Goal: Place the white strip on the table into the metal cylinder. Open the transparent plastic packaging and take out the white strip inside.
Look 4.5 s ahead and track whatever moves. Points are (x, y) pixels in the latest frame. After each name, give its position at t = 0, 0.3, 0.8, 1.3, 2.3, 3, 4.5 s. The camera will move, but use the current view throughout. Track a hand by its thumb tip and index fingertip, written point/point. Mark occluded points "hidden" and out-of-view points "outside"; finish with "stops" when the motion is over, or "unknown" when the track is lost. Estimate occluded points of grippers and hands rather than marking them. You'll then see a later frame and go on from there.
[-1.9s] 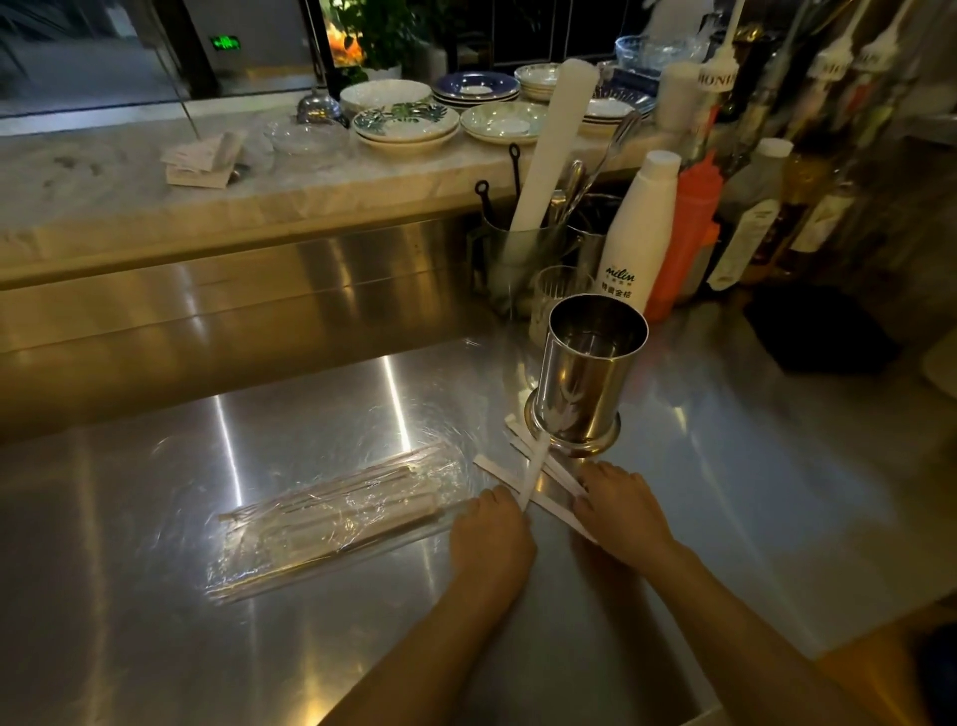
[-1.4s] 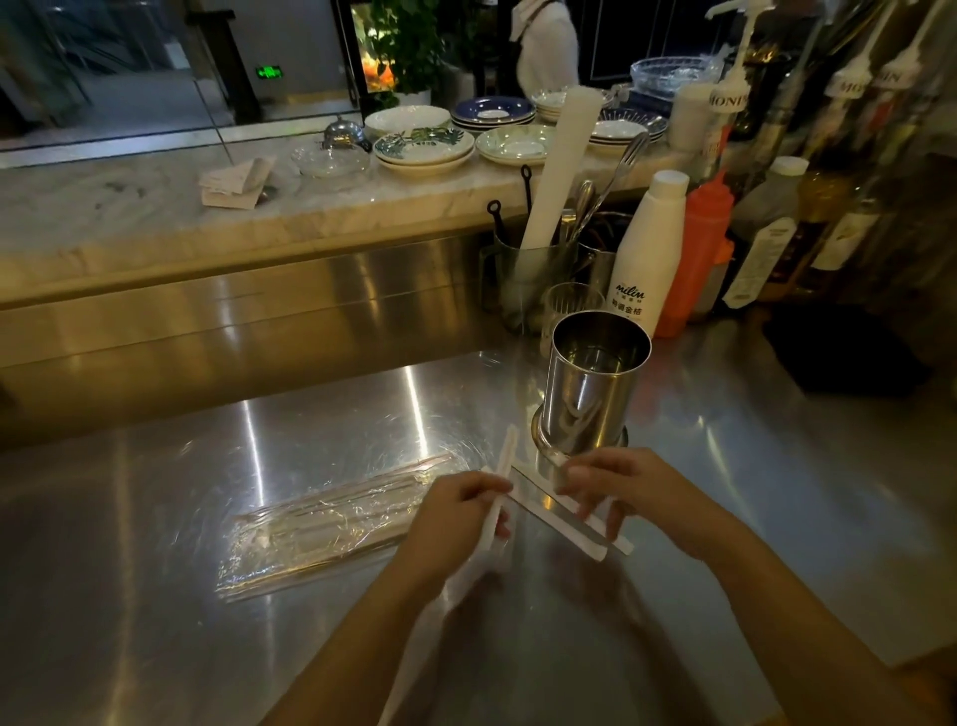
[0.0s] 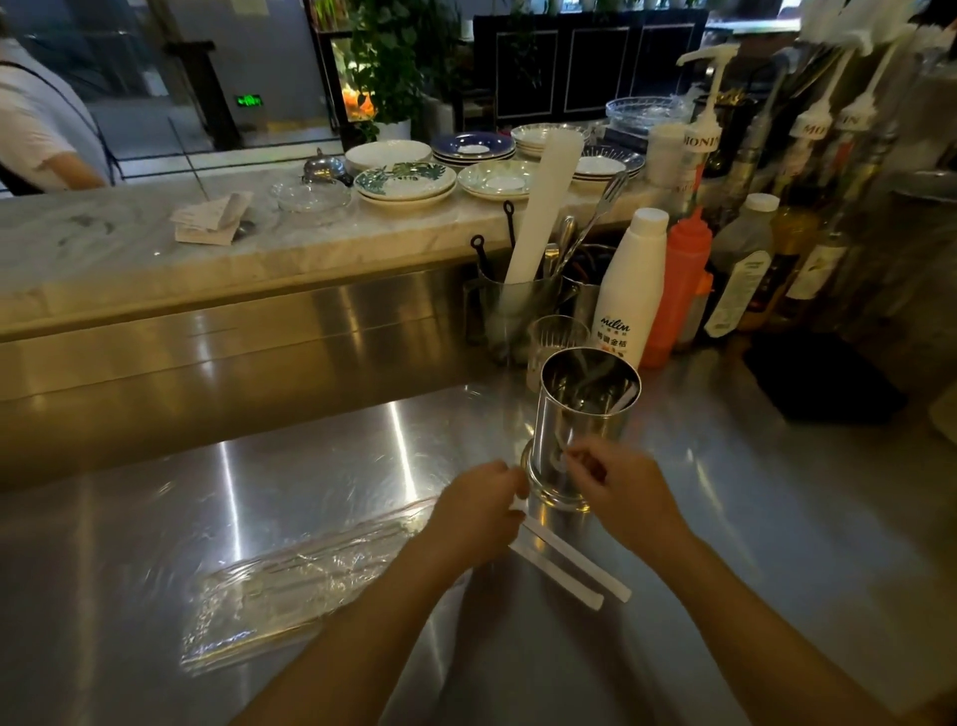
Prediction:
white paper-wrapped strip: (553, 572) (553, 572) (551, 589) (541, 582) (557, 276) hidden hidden
white paper-wrapped strip: (576, 557) (576, 557) (590, 594) (611, 514) (665, 307) hidden hidden
left hand: (527, 505)/(529, 487) (527, 573)/(523, 532) (526, 566)/(527, 561) (515, 549)/(526, 540) (572, 276)/(560, 282) (536, 350)/(529, 343) (263, 604)/(273, 549)
right hand: (563, 459)/(561, 458) (547, 530)/(544, 522) (535, 541)/(539, 533) (528, 548)/(533, 531) (662, 290)/(662, 292) (567, 324)/(572, 324) (343, 599)/(346, 537)

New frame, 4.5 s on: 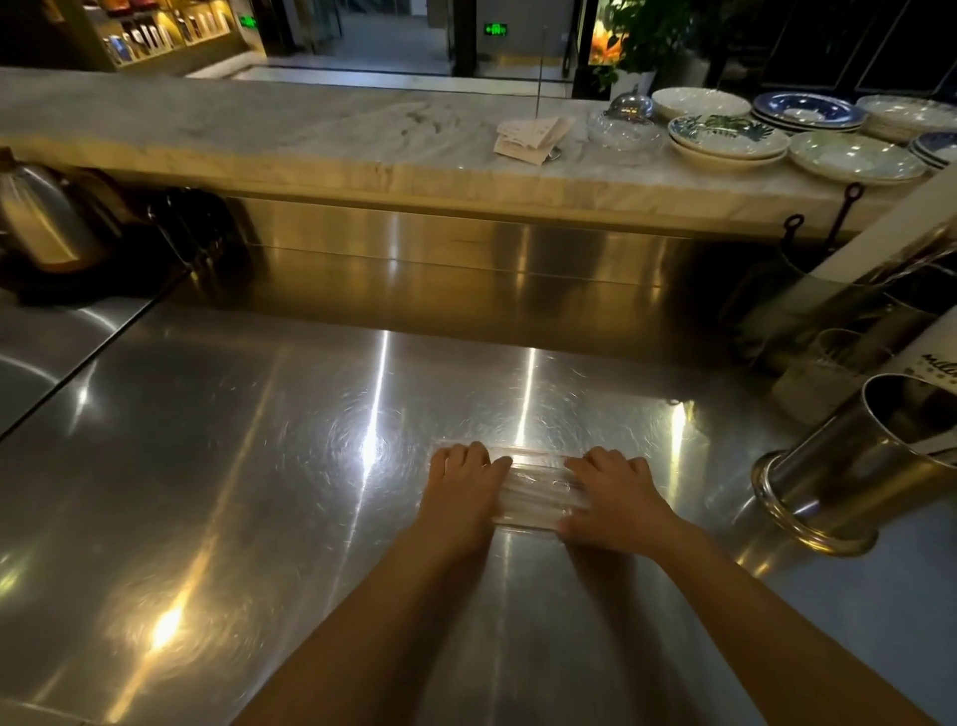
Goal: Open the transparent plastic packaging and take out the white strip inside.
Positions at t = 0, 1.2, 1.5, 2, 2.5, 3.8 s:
transparent plastic packaging: (535, 489) (519, 498) (528, 520) (525, 477) (537, 443) (523, 454)
bundle of white strips: (535, 501) (533, 539) (539, 556) (551, 566) (544, 570) (500, 563)
left hand: (492, 487)/(507, 447) (499, 550)/(528, 493) (502, 561)/(529, 503) (554, 590)/(553, 530) (548, 587)/(547, 534) (615, 379)/(633, 331)
right hand: (554, 515)/(562, 464) (535, 473)/(569, 438) (537, 501)/(560, 490) (575, 434)/(602, 443) (618, 370)/(643, 383) (620, 363)/(641, 367)

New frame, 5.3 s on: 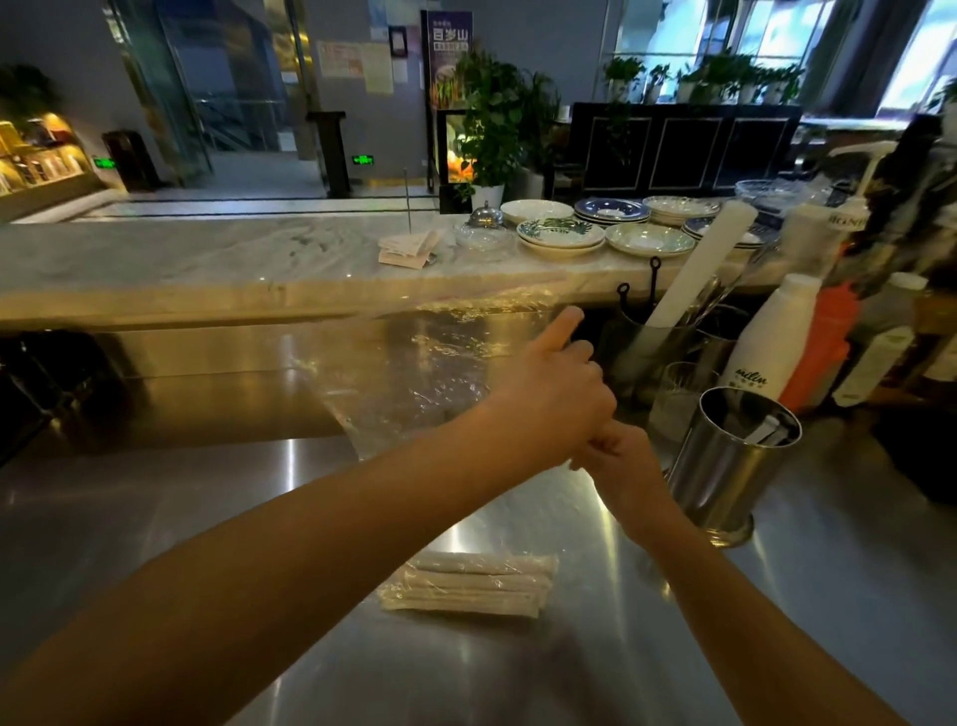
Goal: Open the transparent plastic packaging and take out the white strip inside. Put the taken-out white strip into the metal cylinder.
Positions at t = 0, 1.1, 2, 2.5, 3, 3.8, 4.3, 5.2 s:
transparent plastic packaging: (456, 419) (478, 467) (488, 477) (536, 467) (563, 474) (551, 462) (559, 481) (697, 438)
bundle of white strips: (468, 584) (593, 510) (624, 504) (635, 502) (626, 520) (606, 530) (588, 546) (738, 551)
left hand: (574, 425)/(576, 396) (405, 352)/(414, 357) (399, 380)/(394, 378) (391, 403)/(396, 409) (461, 450)/(458, 383) (449, 369)/(451, 374) (552, 414)/(540, 328) (816, 339)/(784, 349)
right hand: (561, 434)/(554, 448) (622, 422)/(618, 424) (668, 415)/(665, 416) (679, 382)/(672, 391) (719, 399)/(710, 400) (743, 381)/(738, 391) (725, 424)/(715, 424) (872, 517)/(859, 483)

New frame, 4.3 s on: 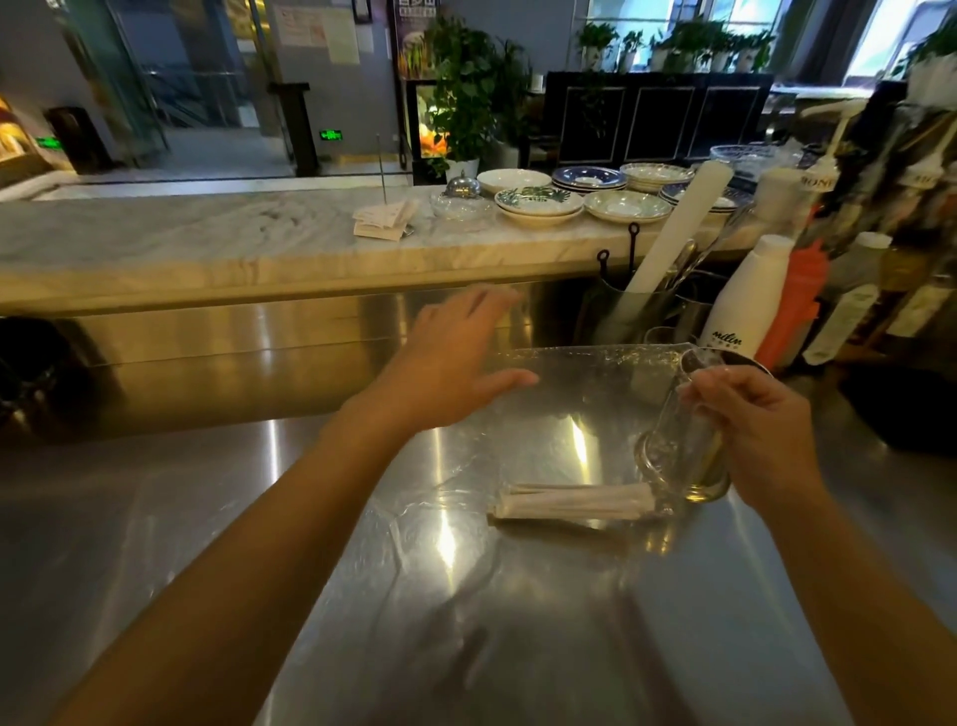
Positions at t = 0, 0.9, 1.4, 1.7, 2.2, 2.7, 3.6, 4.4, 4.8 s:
transparent plastic packaging: (546, 442) (679, 391) (871, 296) outside outside outside (884, 201) (905, 193) (849, 180)
bundle of white strips: (576, 501) (700, 498) (839, 426) outside outside outside (855, 348) (793, 363) (771, 355)
left hand: (537, 375)/(523, 290) (791, 289)/(761, 300) outside/(941, 167) outside outside outside (825, 92)/(807, 107) (839, 93)/(829, 109) (792, 74)/(790, 87)
right hand: (705, 377)/(696, 378) (842, 457)/(829, 428) outside outside outside outside outside outside (925, 288)/(918, 286)

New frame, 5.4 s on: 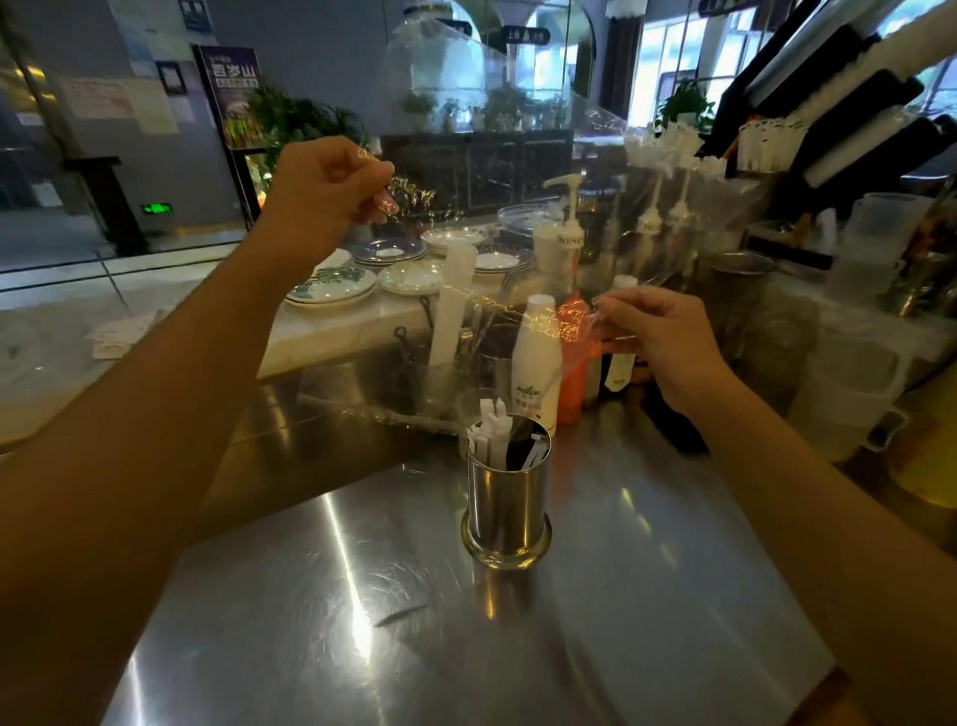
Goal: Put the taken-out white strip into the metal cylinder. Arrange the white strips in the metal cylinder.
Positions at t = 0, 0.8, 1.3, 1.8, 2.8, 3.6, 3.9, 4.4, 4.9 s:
transparent plastic packaging: (501, 247) (500, 243) (489, 226) (391, 401) outside (315, 575) stops
bundle of white strips: (492, 439) (492, 439) (492, 439) (492, 439) (492, 439) (517, 441) (531, 425) (529, 437) (517, 447)
left hand: (388, 165)/(387, 180) (370, 216)/(380, 231) (351, 188)/(355, 216) (285, 416)/(286, 420) (228, 712)/(191, 681) (508, 446)/(500, 429) (529, 433)/(514, 428) (526, 447)/(520, 438) (499, 463)/(503, 441)
right hand: (601, 303)/(592, 300) (612, 271)/(610, 283) (632, 220)/(630, 249) (521, 340)/(525, 365) (438, 606)/(444, 589) (533, 432)/(533, 409) (528, 436)/(531, 415) (523, 436)/(520, 428) (525, 440)/(518, 419)

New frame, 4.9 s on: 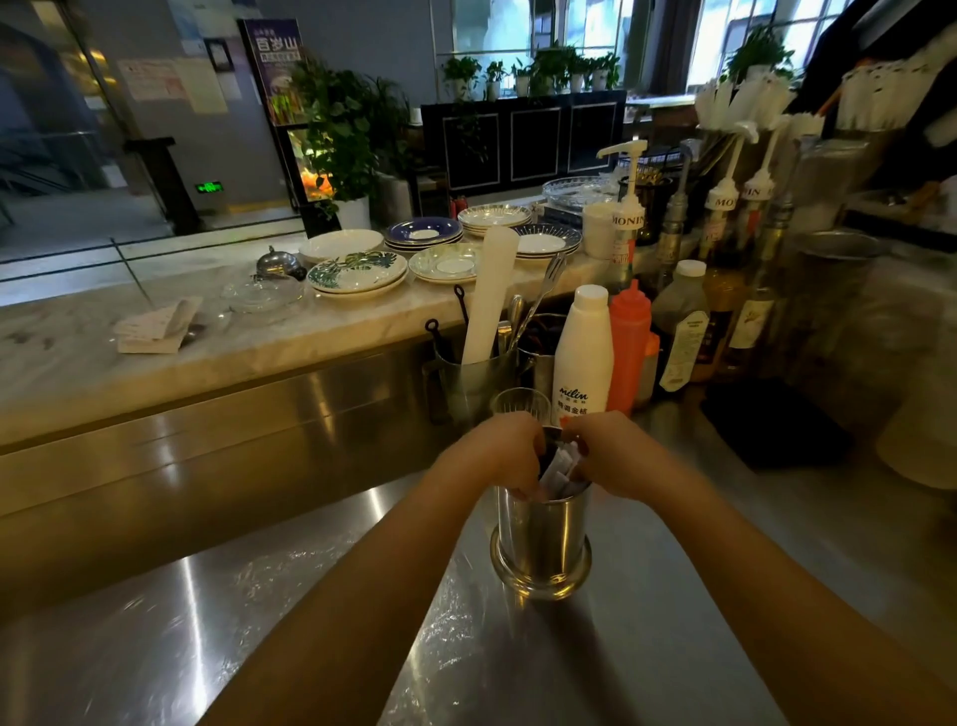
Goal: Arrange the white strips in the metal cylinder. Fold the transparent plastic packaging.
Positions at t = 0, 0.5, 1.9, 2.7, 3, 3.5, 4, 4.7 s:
transparent plastic packaging: (307, 614) (307, 614) (307, 614) outside outside outside outside (248, 620)
bundle of white strips: (559, 469) (576, 456) (562, 472) stops
left hand: (537, 488)/(543, 459) (573, 455)/(568, 436) (274, 677)/(269, 663) outside/(140, 697) outside (152, 709)/(148, 713) (213, 689)/(219, 682) (255, 718)/(279, 661)
right hand: (569, 460)/(561, 433) (570, 444)/(559, 426) (445, 612)/(449, 594) (460, 639)/(447, 607) (458, 625)/(450, 597) (479, 591)/(473, 587) (362, 660)/(351, 654) (416, 606)/(402, 603)

